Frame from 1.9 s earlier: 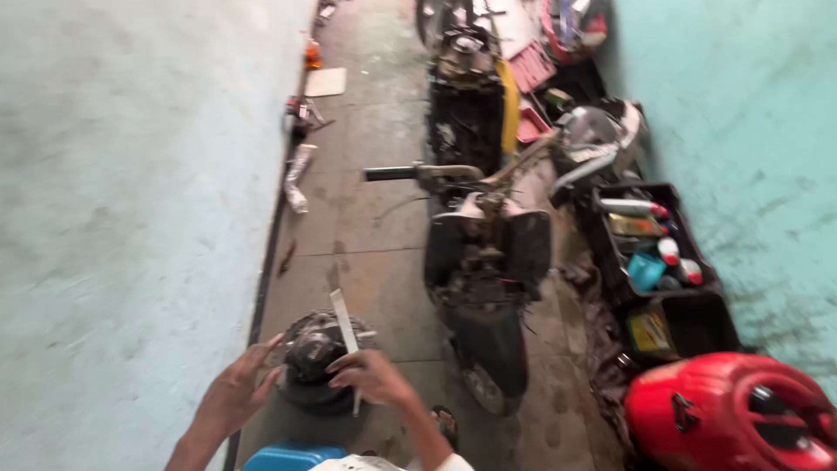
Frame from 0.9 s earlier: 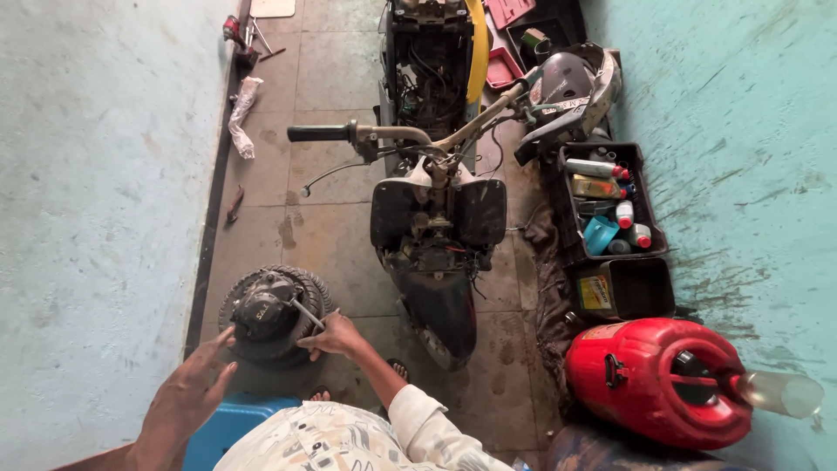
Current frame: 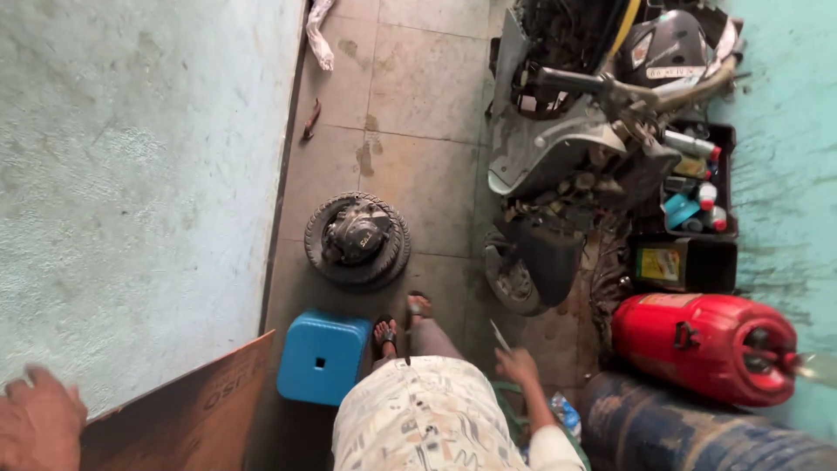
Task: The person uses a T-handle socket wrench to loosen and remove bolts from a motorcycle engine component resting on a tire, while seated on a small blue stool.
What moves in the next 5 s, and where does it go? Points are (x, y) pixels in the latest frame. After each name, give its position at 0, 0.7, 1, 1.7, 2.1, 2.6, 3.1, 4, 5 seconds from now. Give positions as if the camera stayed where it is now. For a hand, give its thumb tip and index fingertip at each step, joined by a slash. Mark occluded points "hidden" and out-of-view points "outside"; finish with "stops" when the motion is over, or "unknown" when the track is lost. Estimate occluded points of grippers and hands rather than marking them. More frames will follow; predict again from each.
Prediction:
metal T-handle socket wrench: (502, 341) (477, 313) (438, 271) (457, 292) (461, 241) (375, 235) (363, 238) (367, 238) (342, 239)
left hand: (90, 385)/(54, 377) (119, 434)/(115, 430) (132, 435)/(120, 427) (131, 426)/(121, 425) (296, 344)/(292, 341) (365, 240)/(378, 243) (359, 236)/(371, 240) (367, 237)/(380, 242) (345, 240)/(341, 227)
right hand: (491, 348)/(498, 366) (461, 316)/(474, 329) (435, 273)/(445, 288) (466, 286)/(463, 293) (470, 241)/(468, 247) (392, 241)/(386, 234) (368, 251)/(359, 241) (358, 242)/(355, 239) (367, 233)/(365, 224)

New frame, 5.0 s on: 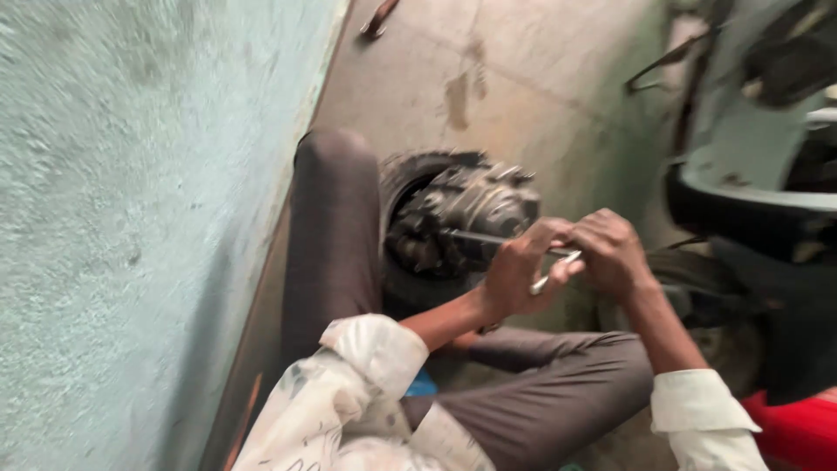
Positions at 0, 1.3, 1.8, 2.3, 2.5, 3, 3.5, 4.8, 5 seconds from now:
metal T-handle socket wrench: (517, 243) (493, 240) (549, 259) (569, 250) (555, 258) (539, 247) (556, 237) (524, 252) (513, 238)
left hand: (567, 261)/(570, 226) (561, 264)/(561, 252) (572, 268)/(575, 250) (573, 256)/(594, 243) (563, 254)/(581, 236) (530, 291)/(526, 221) (559, 247)/(535, 248) (521, 263)/(524, 240) (487, 279)/(497, 221)
right hand: (564, 249)/(567, 229) (560, 242)/(585, 242) (566, 244)/(578, 228) (612, 215)/(633, 216) (567, 241)/(589, 217) (533, 244)/(549, 228) (547, 248)/(568, 230) (528, 252)/(528, 232) (562, 267)/(541, 239)

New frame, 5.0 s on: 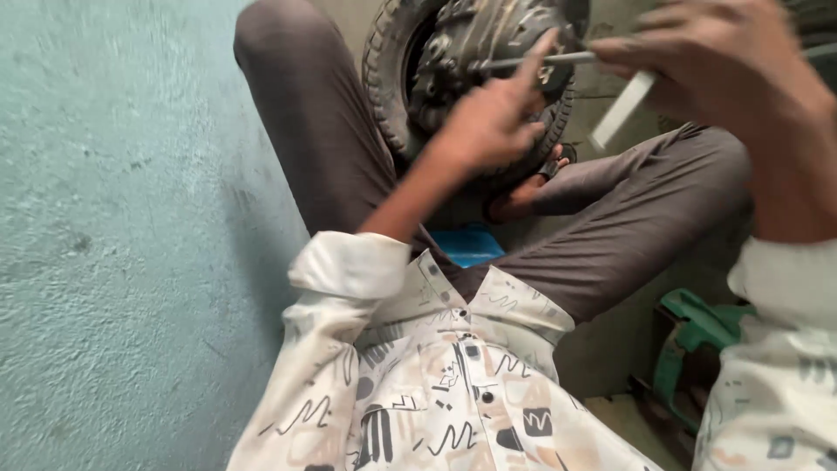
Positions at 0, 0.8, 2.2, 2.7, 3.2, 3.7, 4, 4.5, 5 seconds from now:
metal T-handle socket wrench: (569, 58) (561, 115) (527, 158) (538, 166) (537, 166) (530, 165) (545, 155) (555, 139) (563, 126)
left hand: (540, 128)/(543, 38) (580, 160)/(575, 110) (531, 191)/(528, 151) (544, 204)/(531, 155) (548, 201)/(548, 144) (535, 203)/(537, 142) (533, 195)/(533, 132) (565, 152)/(576, 102) (551, 138)/(558, 94)
right hand: (652, 82)/(612, 47) (632, 140)/(584, 117) (581, 179)/(560, 159) (567, 188)/(569, 178) (546, 169)/(564, 166) (551, 151)/(576, 155) (564, 126)/(578, 142) (595, 138)/(597, 116) (555, 168)/(558, 143)

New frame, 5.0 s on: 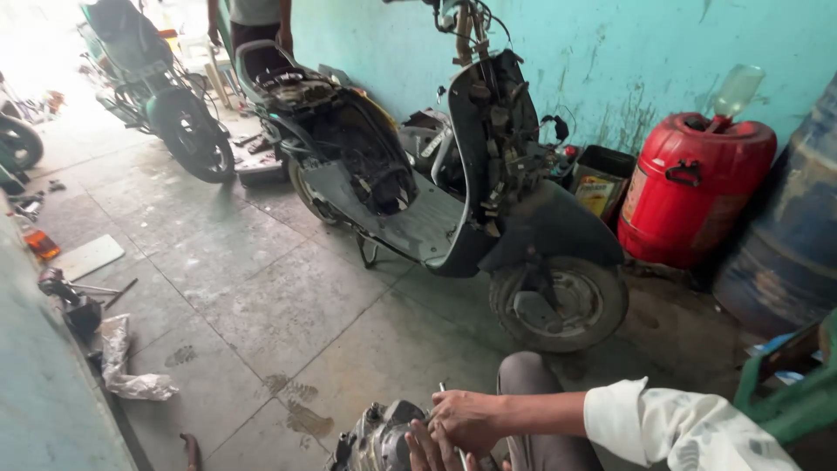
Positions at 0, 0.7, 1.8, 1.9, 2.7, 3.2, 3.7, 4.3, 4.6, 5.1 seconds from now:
metal T-handle socket wrench: (451, 429) (456, 422) (422, 426) (423, 428) (399, 445) (372, 453) (366, 456) (361, 462) outside outside
left hand: (459, 438)/(437, 413) (475, 458)/(452, 438) (438, 452)/(419, 433) (444, 454)/(419, 435) (418, 457)/(390, 439) (399, 452)/(368, 444) (401, 449)/(365, 440) (402, 446)/(361, 440) (397, 466)/(359, 452) (420, 448)/(332, 451)
right hand: (468, 461)/(451, 448) (464, 439)/(456, 416) (411, 419)/(415, 413) (422, 448)/(416, 417) (428, 422)/(399, 433) (401, 428)/(375, 456) (388, 434)/(367, 459) (379, 437)/(361, 453) (374, 465)/(353, 468) (388, 437)/(375, 440)

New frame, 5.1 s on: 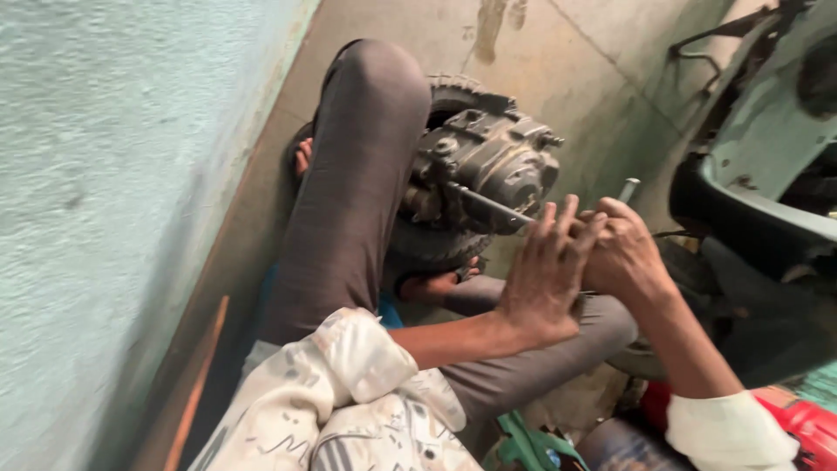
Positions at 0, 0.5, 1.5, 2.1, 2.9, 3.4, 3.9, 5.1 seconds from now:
metal T-handle socket wrench: (521, 216) (511, 211) (510, 230) (512, 221) (517, 284) (516, 278) (512, 272) (503, 266)
left hand: (580, 300)/(600, 211) (578, 299)/(537, 199) (559, 321)/(554, 231) (557, 301)/(539, 212) (502, 283)/(517, 275) (501, 282)/(522, 266) stops
right hand: (566, 249)/(559, 233) (566, 251)/(556, 219) (567, 245)/(575, 244) (562, 242)/(564, 206) (555, 327)/(534, 296) (554, 320)/(534, 291) (545, 312)/(527, 283) (544, 308)/(520, 280)

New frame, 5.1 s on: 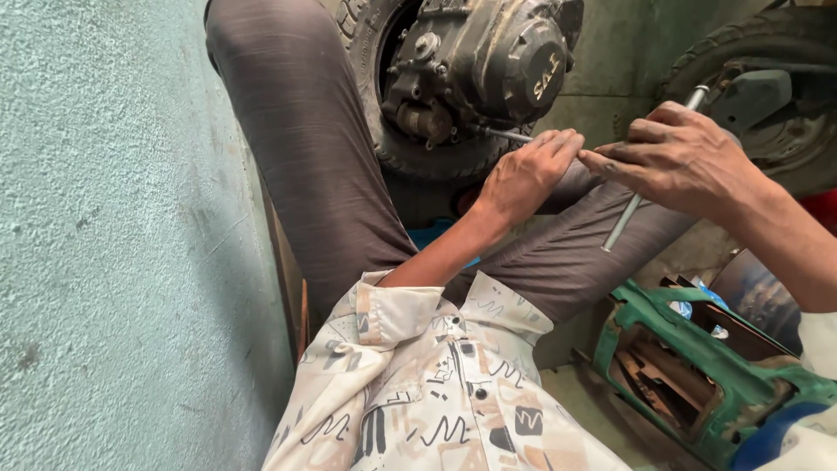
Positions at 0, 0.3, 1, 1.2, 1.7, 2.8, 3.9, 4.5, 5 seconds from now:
metal T-handle socket wrench: (556, 147) (555, 150) (554, 146) (553, 137) (568, 153) (550, 130) (566, 123) stops
left hand: (558, 160)/(572, 133) (556, 164)/(572, 137) (686, 192)/(663, 97) (660, 165)/(650, 83) (654, 174)/(660, 105) (630, 147)/(631, 130) (563, 128)/(578, 96) (570, 131)/(573, 110) (571, 128)/(574, 113)
right hand: (625, 173)/(583, 154) (629, 169)/(581, 155) (589, 148)/(594, 128) (594, 163)/(596, 141) (596, 174)/(614, 128) (607, 126)/(634, 115) (617, 135)/(594, 103) (600, 136)/(580, 126) (599, 134)/(581, 129)

